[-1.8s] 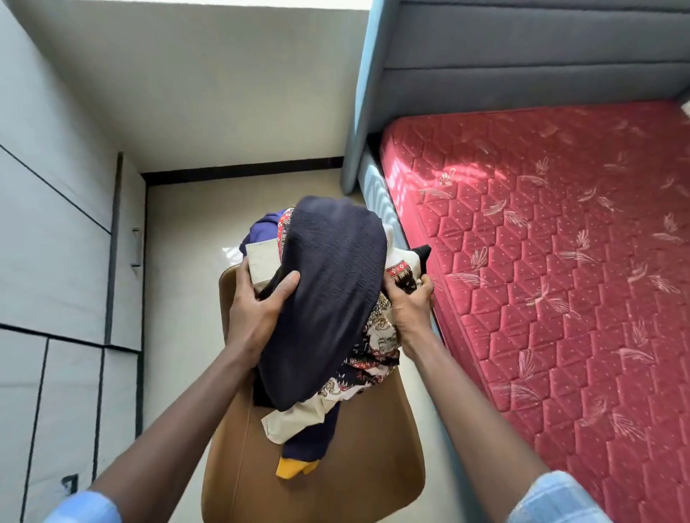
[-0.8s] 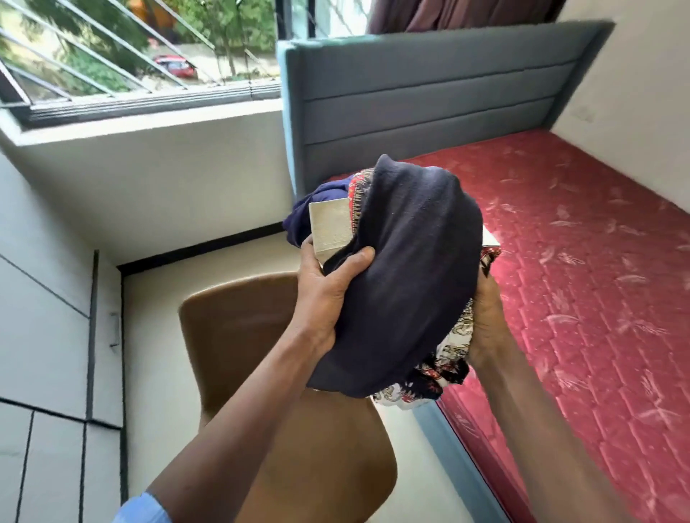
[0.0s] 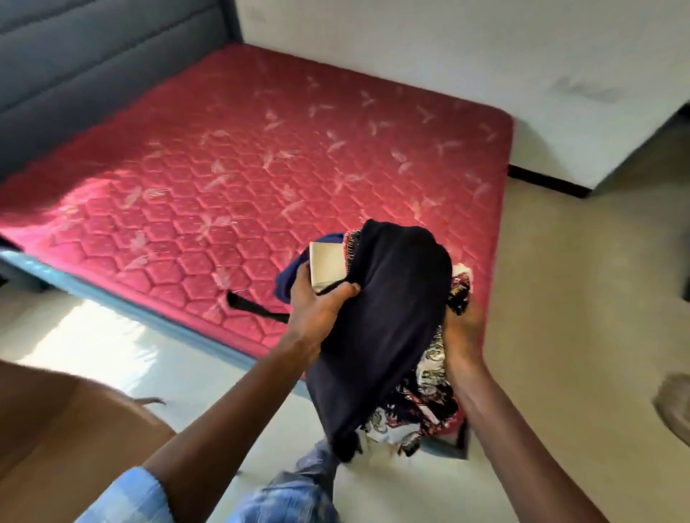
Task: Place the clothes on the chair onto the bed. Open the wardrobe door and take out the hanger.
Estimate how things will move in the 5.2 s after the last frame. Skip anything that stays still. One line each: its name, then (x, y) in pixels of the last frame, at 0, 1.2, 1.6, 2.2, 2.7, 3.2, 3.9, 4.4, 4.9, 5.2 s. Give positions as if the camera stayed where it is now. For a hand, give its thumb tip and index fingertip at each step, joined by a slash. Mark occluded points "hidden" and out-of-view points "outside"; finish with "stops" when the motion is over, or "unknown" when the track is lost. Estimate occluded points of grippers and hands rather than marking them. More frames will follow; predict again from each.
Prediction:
pile of mixed clothes: (379, 332) (396, 277) (408, 297) (408, 297) hidden hidden hidden hidden hidden hidden
black pants: (379, 313) (367, 283) (347, 287) (347, 287) hidden hidden hidden hidden hidden hidden
left hand: (356, 289)/(331, 269) (396, 249)/(375, 236) (420, 264)/(385, 243) outside unknown
right hand: (436, 293)/(442, 288) (417, 251)/(425, 230) (438, 266)/(431, 232) outside unknown

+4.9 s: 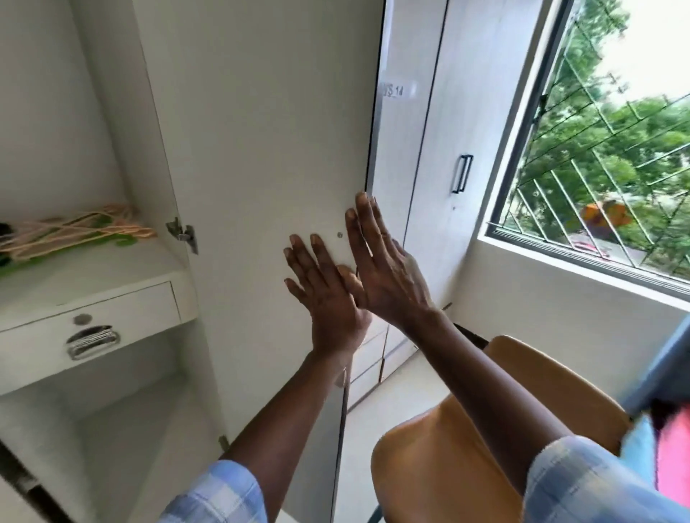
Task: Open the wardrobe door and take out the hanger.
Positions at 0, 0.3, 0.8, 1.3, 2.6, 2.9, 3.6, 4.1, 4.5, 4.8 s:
light wood wardrobe door: (275, 237) (197, 276) stops
light wood wardrobe door: (13, 501) (13, 501) (13, 501) outside hidden hidden hidden hidden hidden hidden
left hand: (355, 279)/(308, 242) (288, 317)/(248, 270) outside outside unknown
right hand: (343, 256)/(359, 209) (288, 286)/(303, 231) outside outside unknown

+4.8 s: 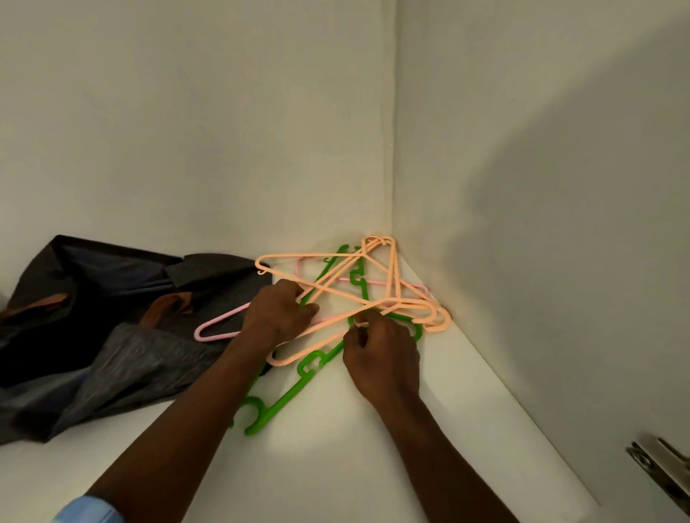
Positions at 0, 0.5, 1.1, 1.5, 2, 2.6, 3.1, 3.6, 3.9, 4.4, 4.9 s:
bunch of plastic hangers: (340, 302) (329, 292) (324, 287) (302, 294) (295, 304) (310, 305) (331, 284) hidden hidden hidden hidden
left hand: (314, 304)/(298, 293) (299, 293)/(303, 297) (290, 271)/(305, 284) (265, 269)/(283, 276) (250, 265)/(263, 275) (284, 270)/(291, 295) (309, 277)/(303, 287) unknown
right hand: (355, 324)/(356, 317) (361, 302)/(388, 259) (297, 315)/(323, 255) (372, 272)/(366, 258) (373, 311)/(357, 303) (352, 339)/(337, 343) (428, 363)/(335, 365) unknown

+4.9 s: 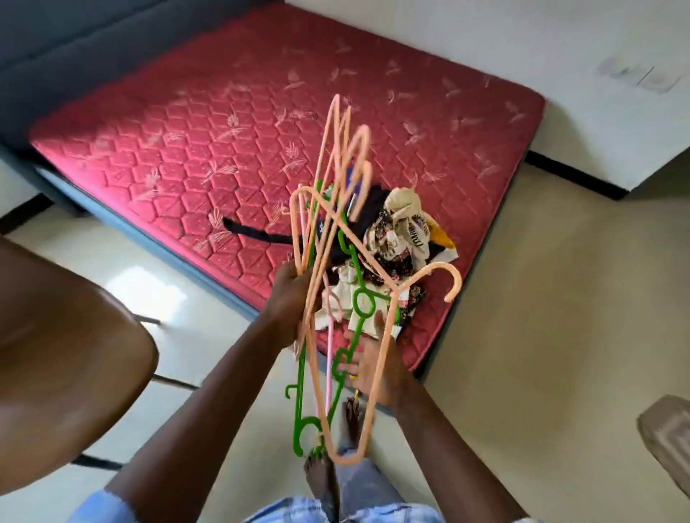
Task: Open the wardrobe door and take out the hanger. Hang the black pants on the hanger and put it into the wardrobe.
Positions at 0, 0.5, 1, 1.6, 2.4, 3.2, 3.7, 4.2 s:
black pants: (350, 226) (350, 226) (350, 226) (350, 226) (350, 226) (363, 219) (351, 155) (347, 79)
bunch of plastic hangers: (345, 275) (306, 215) (279, 192) (279, 196) (275, 205) stops
left hand: (325, 266)/(335, 281) (284, 187)/(283, 203) (250, 173)/(249, 175) (258, 186)/(258, 184) (314, 212)/(316, 207) (350, 217)/(339, 205) (361, 116)/(376, 108) outside
right hand: (369, 314)/(338, 339) (360, 210)/(321, 221) (288, 188)/(286, 183) (277, 195)/(278, 191) (346, 206)/(359, 201) (374, 205)/(378, 204) (385, 107)/(389, 99) (388, 115)/(380, 120)

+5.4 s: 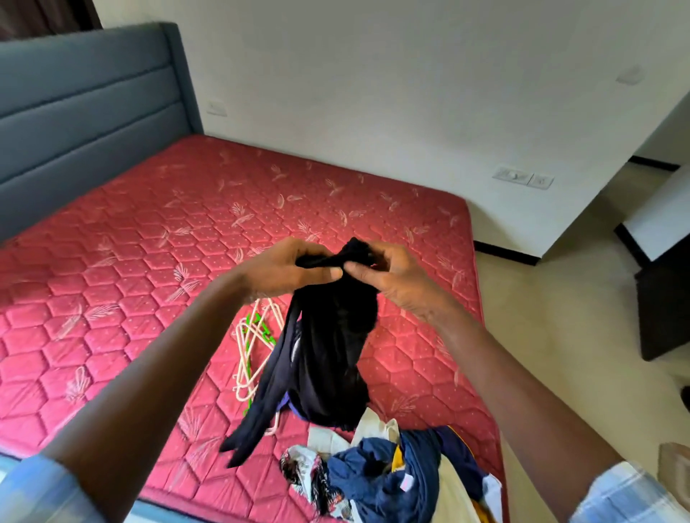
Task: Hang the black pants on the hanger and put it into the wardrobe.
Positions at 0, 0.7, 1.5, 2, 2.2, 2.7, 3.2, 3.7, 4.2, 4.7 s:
black pants: (329, 340) (291, 360) (289, 320) (283, 317) (280, 241) (377, 127) (410, 191) (349, 292) (327, 369) (316, 388)
left hand: (342, 274)/(337, 276) (253, 295)/(242, 300) (188, 254)/(229, 253) (197, 225)/(184, 207) (191, 64)/(164, 55) outside (320, 24)/outside (284, 175)/(277, 196) (324, 317)/(316, 319) (349, 342)/(343, 330)
right hand: (346, 265)/(343, 257) (372, 313)/(342, 279) (415, 249)/(378, 246) (352, 259)/(381, 262) (406, 108)/(420, 138) outside outside/(543, 5) (421, 186)/(414, 194) (350, 327)/(352, 321) (357, 332)/(348, 324)

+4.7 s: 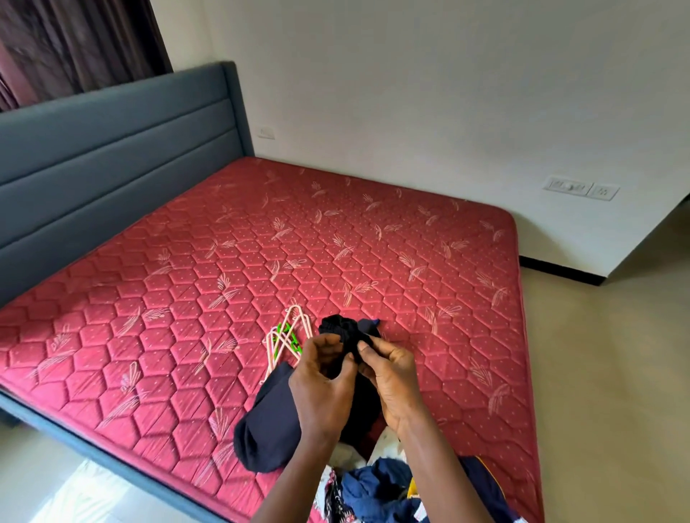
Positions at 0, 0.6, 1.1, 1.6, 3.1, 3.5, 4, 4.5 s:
black pants: (307, 399) (326, 403) (332, 401) (337, 400) (358, 369) (342, 326) (345, 327) (359, 382)
left hand: (350, 355)/(342, 343) (315, 327)/(315, 337) (321, 355)/(340, 336) (336, 343)/(336, 332) (343, 373)/(371, 396) (289, 273)/(293, 278) (287, 363)/(286, 375) (285, 415)/(287, 422)
right hand: (359, 347)/(350, 338) (374, 348)/(362, 340) (397, 331)/(385, 324) (387, 315)/(393, 310) (412, 276)/(398, 275) (464, 257)/(450, 257) (460, 313)/(448, 311) (437, 333)/(430, 335)

